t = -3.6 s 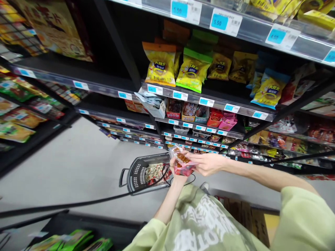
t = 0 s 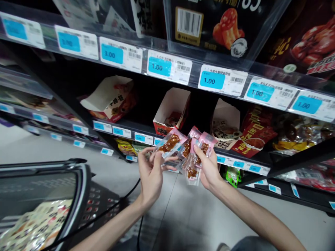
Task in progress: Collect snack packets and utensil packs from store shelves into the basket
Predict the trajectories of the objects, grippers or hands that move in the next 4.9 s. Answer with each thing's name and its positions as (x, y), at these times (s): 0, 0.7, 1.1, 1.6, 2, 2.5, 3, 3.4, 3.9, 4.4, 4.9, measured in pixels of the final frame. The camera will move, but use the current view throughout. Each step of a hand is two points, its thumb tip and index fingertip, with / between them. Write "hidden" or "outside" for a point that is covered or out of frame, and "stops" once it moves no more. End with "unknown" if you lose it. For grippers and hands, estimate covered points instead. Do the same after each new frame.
bunch of clear pink-topped snack packets: (187, 151) (190, 154) (187, 157) (187, 162) (189, 165) (191, 163) (192, 161) (189, 163) stops
red and white display carton with orange snack picture: (109, 99) (109, 99) (109, 99) (109, 99) (109, 99) (109, 99) (135, 98) (131, 99) (131, 99) (129, 98) (125, 100)
left hand: (163, 152)/(155, 150) (175, 157)/(179, 152) (175, 156)/(177, 162) (170, 161)/(174, 168) (173, 162)/(178, 167) (121, 122)/(115, 112) (134, 115)/(138, 115) (136, 115)/(141, 116) (141, 119)/(147, 121) (127, 111)/(127, 108) (128, 114)/(102, 104)
right hand: (194, 145)/(200, 139) (191, 148)/(196, 141) (187, 149)/(194, 141) (182, 152)/(188, 148) (181, 155)/(187, 151) (186, 153)/(188, 150) (187, 153)/(189, 150) (184, 154)/(186, 152) (183, 154)/(184, 153) stops

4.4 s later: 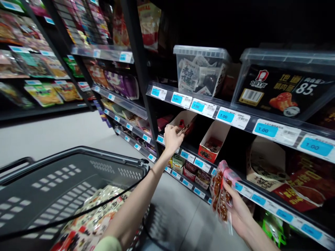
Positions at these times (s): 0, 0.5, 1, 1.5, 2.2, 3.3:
bunch of clear pink-topped snack packets: (223, 192) (224, 191) (229, 192) (184, 129) (179, 142) hidden
red and white display carton with orange snack picture: (183, 124) (180, 124) (169, 149) (170, 154) (171, 159) (164, 143)
left hand: (181, 133)/(181, 131) (181, 135)/(168, 126) (177, 168)/(153, 161) unknown
right hand: (220, 181)/(219, 179) (222, 180)/(219, 180) (225, 182)/(223, 177) (184, 124)/(195, 119) (181, 135)/(193, 125) (184, 166)/(180, 160)

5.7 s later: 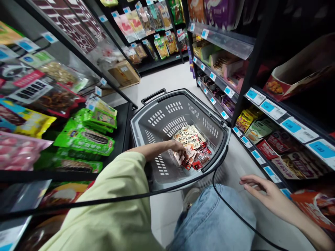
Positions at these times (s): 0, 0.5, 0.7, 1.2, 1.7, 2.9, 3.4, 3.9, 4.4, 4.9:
bunch of white and red snack packets: (182, 155) (185, 157) (186, 159) (189, 154) (281, 109) outside outside outside outside outside
left hand: (180, 150)/(183, 150) (186, 156)/(189, 155) (185, 158)/(187, 157) (192, 146)/(191, 146) (281, 90)/(256, 88) outside outside/(316, 136) unknown
right hand: (243, 184)/(239, 181) (245, 184)/(241, 181) (244, 183)/(240, 181) (255, 184)/(248, 179) outside outside outside outside outside outside

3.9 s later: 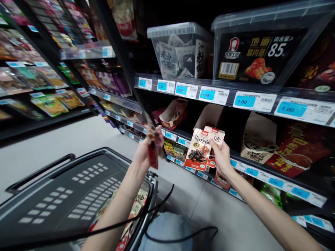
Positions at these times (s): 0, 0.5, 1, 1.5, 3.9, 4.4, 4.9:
bunch of white and red snack packets: (202, 149) (201, 150) (195, 156) (194, 157) (196, 159) (202, 153) (187, 183)
red and white display carton with dark snack picture: (209, 117) (209, 117) (209, 117) (209, 117) (209, 117) (209, 117) (207, 127)
right hand: (210, 139)/(210, 135) (212, 139)/(209, 138) (204, 143)/(199, 140) unknown

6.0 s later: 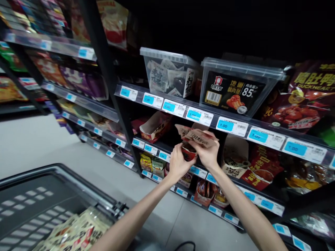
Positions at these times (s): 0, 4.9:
left hand: (193, 157)/(185, 144) outside
right hand: (190, 141)/(198, 133) (180, 204)/(177, 203)

